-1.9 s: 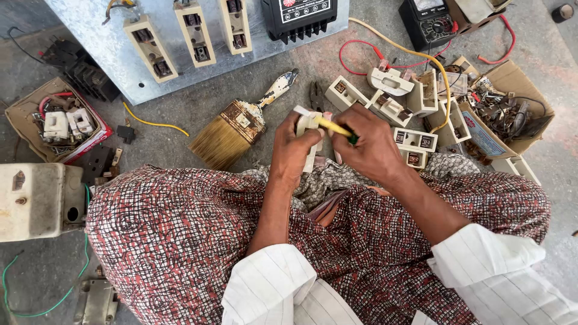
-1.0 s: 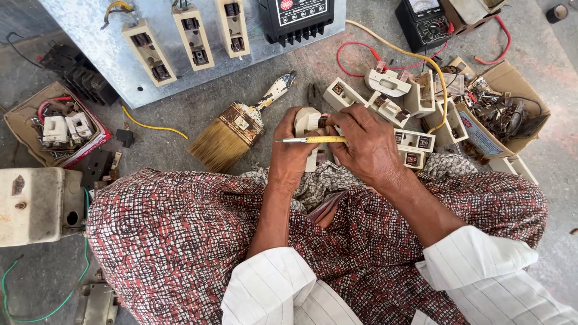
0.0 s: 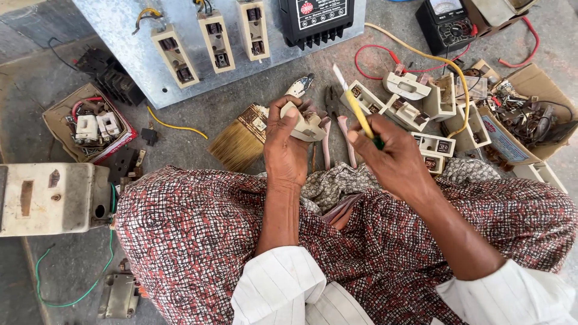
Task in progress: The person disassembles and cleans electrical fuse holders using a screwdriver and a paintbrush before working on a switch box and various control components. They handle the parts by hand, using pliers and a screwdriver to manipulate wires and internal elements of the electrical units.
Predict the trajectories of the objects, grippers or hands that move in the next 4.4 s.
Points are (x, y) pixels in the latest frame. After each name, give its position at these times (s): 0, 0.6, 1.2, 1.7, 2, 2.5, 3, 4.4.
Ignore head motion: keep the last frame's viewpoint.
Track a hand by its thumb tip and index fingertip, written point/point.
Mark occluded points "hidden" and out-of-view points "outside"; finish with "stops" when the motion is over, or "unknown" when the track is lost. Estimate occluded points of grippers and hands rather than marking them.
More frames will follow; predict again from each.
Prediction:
yellow screwdriver with green handle: (361, 117) (344, 110) (342, 110) (345, 110) (340, 111) (365, 100) (356, 107) (353, 111)
cream ceramic fuse carrier with metal contacts: (304, 124) (307, 121) (309, 121) (309, 122) (310, 122) (312, 123) (314, 125) (324, 133)
left hand: (295, 113)/(296, 102) (310, 118)/(307, 105) (316, 121)/(311, 108) (313, 122)/(309, 109) (313, 119)/(310, 108) (314, 118)/(311, 108) (316, 121)/(313, 111) (320, 119)/(327, 111)
right hand: (352, 135)/(352, 139) (324, 127)/(334, 124) (327, 123)/(331, 124) (329, 125)/(327, 129) (330, 130)/(333, 135) (348, 117)/(346, 116) (333, 123)/(335, 127) (343, 124)/(348, 121)

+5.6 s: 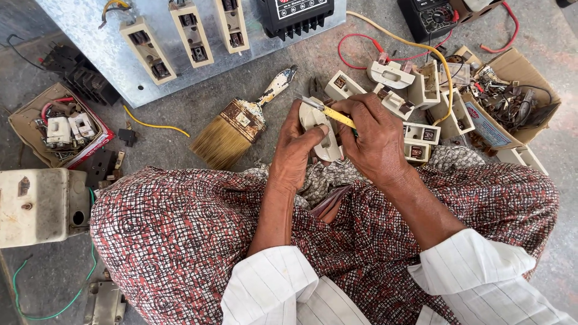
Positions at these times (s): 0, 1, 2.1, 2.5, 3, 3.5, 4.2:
yellow screwdriver with green handle: (341, 118) (337, 105) (350, 96) (355, 103) (345, 98) (339, 97) (333, 100)
cream ceramic fuse carrier with metal contacts: (319, 131) (320, 128) (311, 122) (322, 123) (328, 122) (326, 121) (295, 107)
left hand: (327, 128)/(322, 103) (327, 129)/(319, 105) (302, 120)/(300, 104) (315, 122)/(319, 105) (311, 133)/(315, 119) (311, 133)/(311, 128) (281, 121)/(284, 103)
right hand: (340, 116)/(339, 105) (338, 113)/(345, 111) (318, 122)/(345, 95) (327, 118)/(334, 107) (321, 129)/(332, 108) (319, 133)/(331, 97) (340, 117)/(334, 121)

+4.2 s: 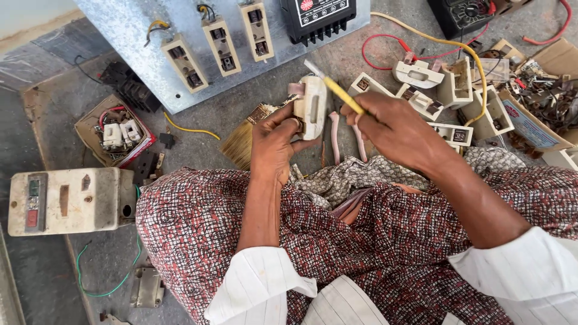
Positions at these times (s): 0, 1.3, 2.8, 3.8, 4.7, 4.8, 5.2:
yellow screwdriver with green handle: (347, 98) (332, 126) (326, 142) (325, 146) (323, 146) (322, 149) (330, 145)
cream ceramic fuse carrier with metal contacts: (311, 107) (282, 103) (290, 108) (289, 106) (289, 110) stops
left hand: (297, 121)/(301, 103) (277, 119)/(276, 104) (280, 124)/(280, 106) (278, 127)/(274, 106) (278, 128)/(281, 108) (278, 130)/(276, 111) (271, 120)/(284, 105)
right hand: (353, 114)/(349, 119) (351, 138)/(348, 116) (352, 150)/(358, 148) (343, 161)/(352, 149) (340, 155)/(340, 149) (335, 154)/(332, 151) (339, 152)/(339, 144)

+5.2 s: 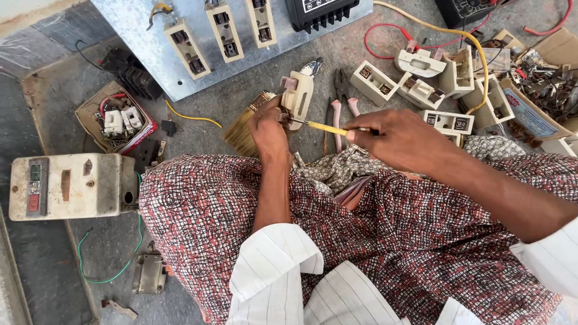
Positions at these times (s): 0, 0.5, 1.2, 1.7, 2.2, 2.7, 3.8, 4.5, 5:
yellow screwdriver with green handle: (336, 131) (325, 124) (316, 129) (311, 128) (311, 129) (308, 126) (363, 100) (371, 118) (380, 136)
cream ceramic fuse carrier with metal contacts: (297, 98) (288, 97) (285, 99) (285, 100) (284, 102) (281, 101) (286, 101) (329, 101) (331, 100)
left hand: (276, 107)/(289, 91) (263, 98)/(273, 90) (254, 100)/(274, 89) (255, 101)/(273, 90) (254, 102)/(271, 91) (253, 103)/(269, 90) (250, 100)/(270, 91) (313, 114)/(318, 93) (313, 121)/(314, 103)
right hand: (346, 137)/(345, 131) (351, 136)/(347, 123) (336, 141)/(327, 122) (348, 149)/(327, 126) (333, 140)/(326, 129) (349, 139)/(324, 121) (383, 111)/(382, 107) (333, 112)/(328, 90) (330, 118)/(326, 88)

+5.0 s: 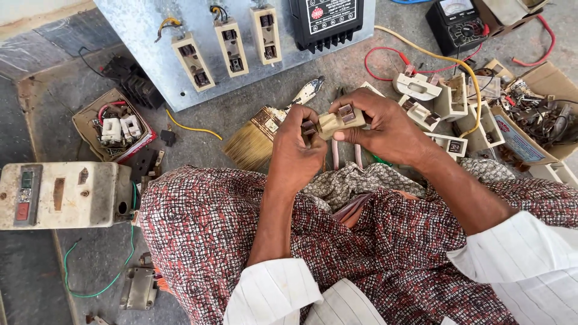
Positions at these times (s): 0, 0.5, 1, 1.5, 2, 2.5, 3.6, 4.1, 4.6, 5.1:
cream ceramic fuse carrier with metal contacts: (335, 122) (342, 116) (340, 115) (342, 119) (341, 124) (339, 129) (352, 124) (348, 124) (381, 124) (396, 79)
left hand: (316, 141)/(318, 124) (325, 138)/(326, 112) (322, 140)/(329, 117) (325, 132)/(324, 110) (310, 122)/(319, 114) (303, 131)/(318, 120) (340, 146)/(333, 121) (337, 144)/(335, 123) (359, 141)/(360, 126) (368, 119)/(367, 83)
right hand: (334, 139)/(330, 110) (346, 137)/(349, 103) (344, 137)/(350, 93) (346, 133)/(348, 100) (346, 132)/(349, 98) (353, 129)/(353, 99) (363, 131)/(349, 96) (358, 124)/(347, 100) (389, 106)/(370, 108) (385, 87)/(405, 67)

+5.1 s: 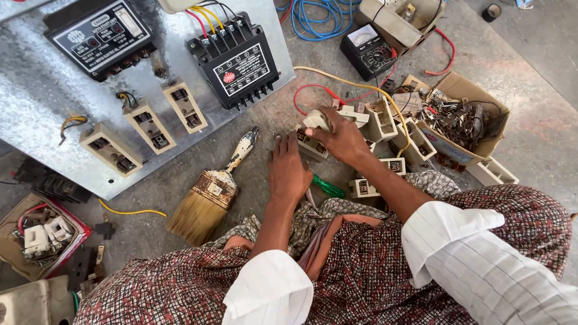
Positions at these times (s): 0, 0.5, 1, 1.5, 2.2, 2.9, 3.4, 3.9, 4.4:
cream ceramic fuse carrier with metal contacts: (316, 123) (310, 124) (308, 130) (305, 131) (307, 134) (317, 167) (306, 179) (281, 191) (286, 186)
cream ceramic fuse base: (312, 145) (312, 145) (312, 145) (310, 145) (313, 145) (299, 178) (289, 189) (264, 186) (255, 187)
left hand: (302, 163)/(291, 132) (300, 174)/(284, 134) (297, 178)/(292, 160) (308, 128)/(296, 118) (308, 135)/(302, 124) (288, 147)/(294, 152) (277, 157)/(289, 167) (244, 162)/(258, 169) (223, 157)/(248, 159)
right hand: (307, 133)/(321, 109) (306, 138)/(306, 109) (308, 148)/(312, 117) (310, 150)/(315, 126) (311, 150)/(311, 127) (301, 135)/(296, 148) (286, 155)/(306, 142) (268, 202)/(285, 184) (271, 189)/(281, 172)

